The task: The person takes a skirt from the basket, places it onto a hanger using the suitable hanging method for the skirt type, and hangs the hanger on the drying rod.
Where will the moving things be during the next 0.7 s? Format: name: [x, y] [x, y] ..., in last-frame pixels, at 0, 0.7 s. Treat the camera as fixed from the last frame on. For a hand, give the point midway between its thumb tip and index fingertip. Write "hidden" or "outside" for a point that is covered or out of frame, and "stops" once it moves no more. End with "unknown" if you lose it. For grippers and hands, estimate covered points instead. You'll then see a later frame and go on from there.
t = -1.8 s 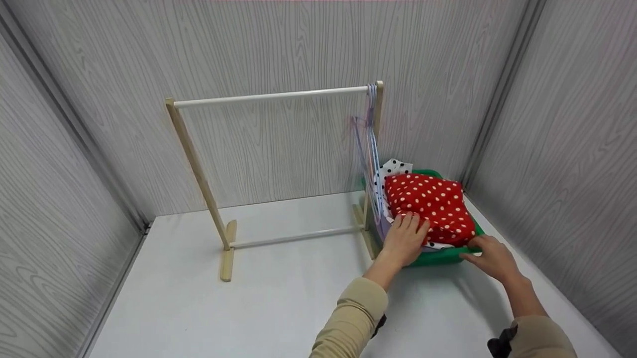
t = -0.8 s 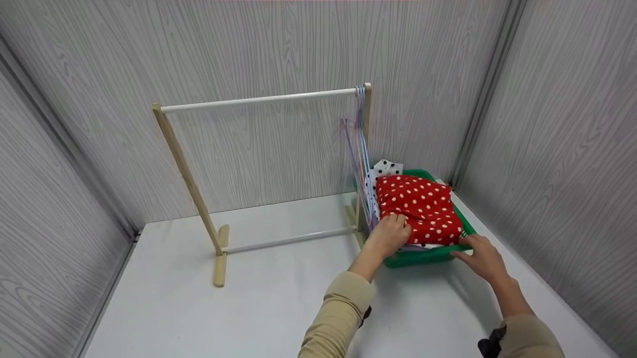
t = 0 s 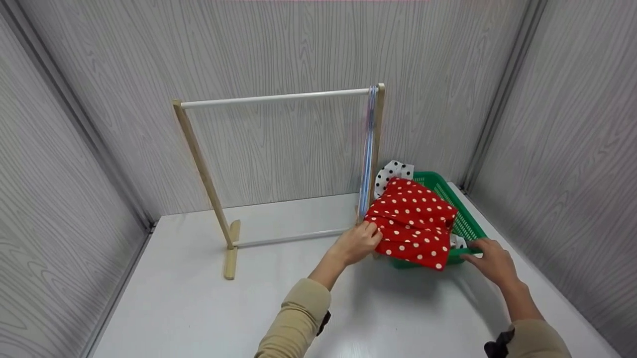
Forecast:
red polka-dot skirt: [411, 223] [385, 234]
left hand: [374, 232] [324, 240]

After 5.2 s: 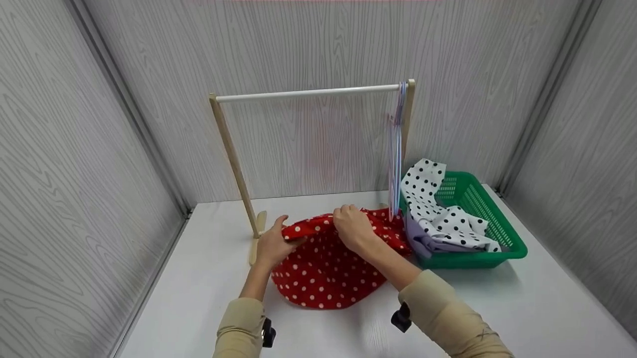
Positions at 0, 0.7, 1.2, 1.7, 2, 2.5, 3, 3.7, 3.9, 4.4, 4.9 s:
red polka-dot skirt: [328, 263] [348, 233] [344, 230] [314, 221] [318, 233] [330, 247] [340, 246] [348, 250] [344, 246] [321, 223] [311, 234]
left hand: [293, 223] [326, 232] [305, 234] [247, 187] [260, 219] [290, 242] [301, 236] [302, 252] [295, 246] [272, 196] [266, 221]
right hand: [337, 215] [346, 173] [352, 170] [346, 179] [348, 194] [365, 247] [373, 260] [378, 259] [375, 252] [357, 233] [351, 222]

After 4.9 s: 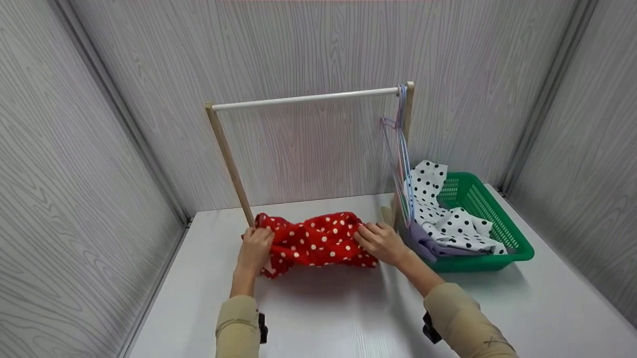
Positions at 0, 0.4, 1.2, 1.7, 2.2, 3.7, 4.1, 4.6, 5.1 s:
red polka-dot skirt: [314, 242] [315, 260] [326, 267] [318, 262] [315, 273] [314, 275] [310, 264] stops
left hand: [267, 229] [267, 276] [279, 284] [264, 250] [266, 285] [282, 296] [282, 287] stops
right hand: [353, 229] [359, 260] [377, 282] [353, 281] [355, 296] [363, 259] [351, 231] [358, 251] [357, 248]

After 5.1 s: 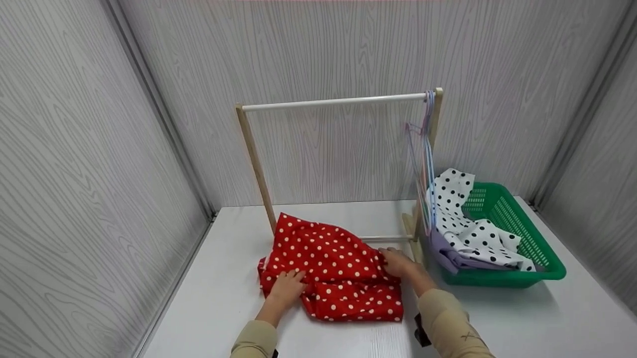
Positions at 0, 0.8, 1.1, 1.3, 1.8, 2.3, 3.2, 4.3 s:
red polka-dot skirt: [329, 270] [333, 274] [333, 275] [335, 272] [340, 253] [336, 261] [332, 261] [335, 270]
left hand: [298, 284] [299, 283] [299, 284] [300, 283] [306, 282] [308, 284] [295, 282] [297, 307]
right hand: [376, 253] [386, 261] [386, 258] [386, 233] [381, 196] [372, 239] [360, 295] [388, 204]

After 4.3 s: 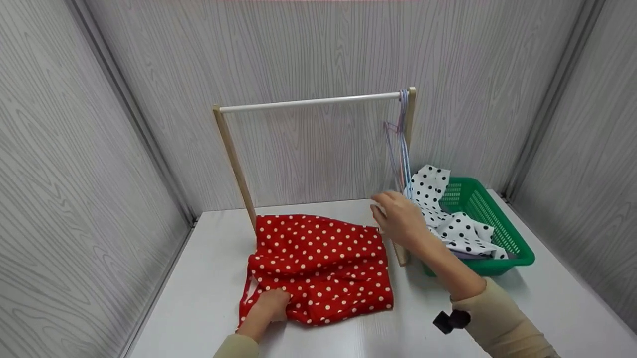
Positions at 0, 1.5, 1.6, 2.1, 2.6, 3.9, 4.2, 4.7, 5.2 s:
pink wire hanger: [402, 167] [402, 153] [402, 153] [398, 159] [391, 163] [381, 257] [394, 259] [399, 267] [393, 271]
left hand: [283, 308] [282, 304] [282, 304] [283, 305] [282, 306] [284, 311] [307, 295] [373, 297] [362, 276]
right hand: [367, 200] [403, 154] [400, 154] [386, 141] [382, 144] [365, 224] [379, 223] [385, 230] [382, 235]

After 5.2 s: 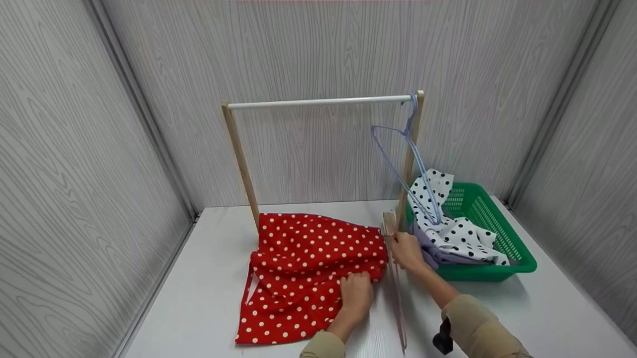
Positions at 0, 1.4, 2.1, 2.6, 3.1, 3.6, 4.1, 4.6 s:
red polka-dot skirt: [313, 274] [313, 277] [313, 277] [313, 278] [312, 278] [326, 269] stops
pink wire hanger: [394, 273] [371, 274] [364, 268] [350, 265] [348, 265] [327, 256] [329, 251] [331, 242]
left hand: [363, 277] [369, 289] [363, 277] [347, 272] [346, 274] [329, 264] [329, 260] [328, 253]
right hand: [384, 237] [368, 237] [363, 234] [369, 256] [367, 256] [381, 224] [382, 249] [349, 261]

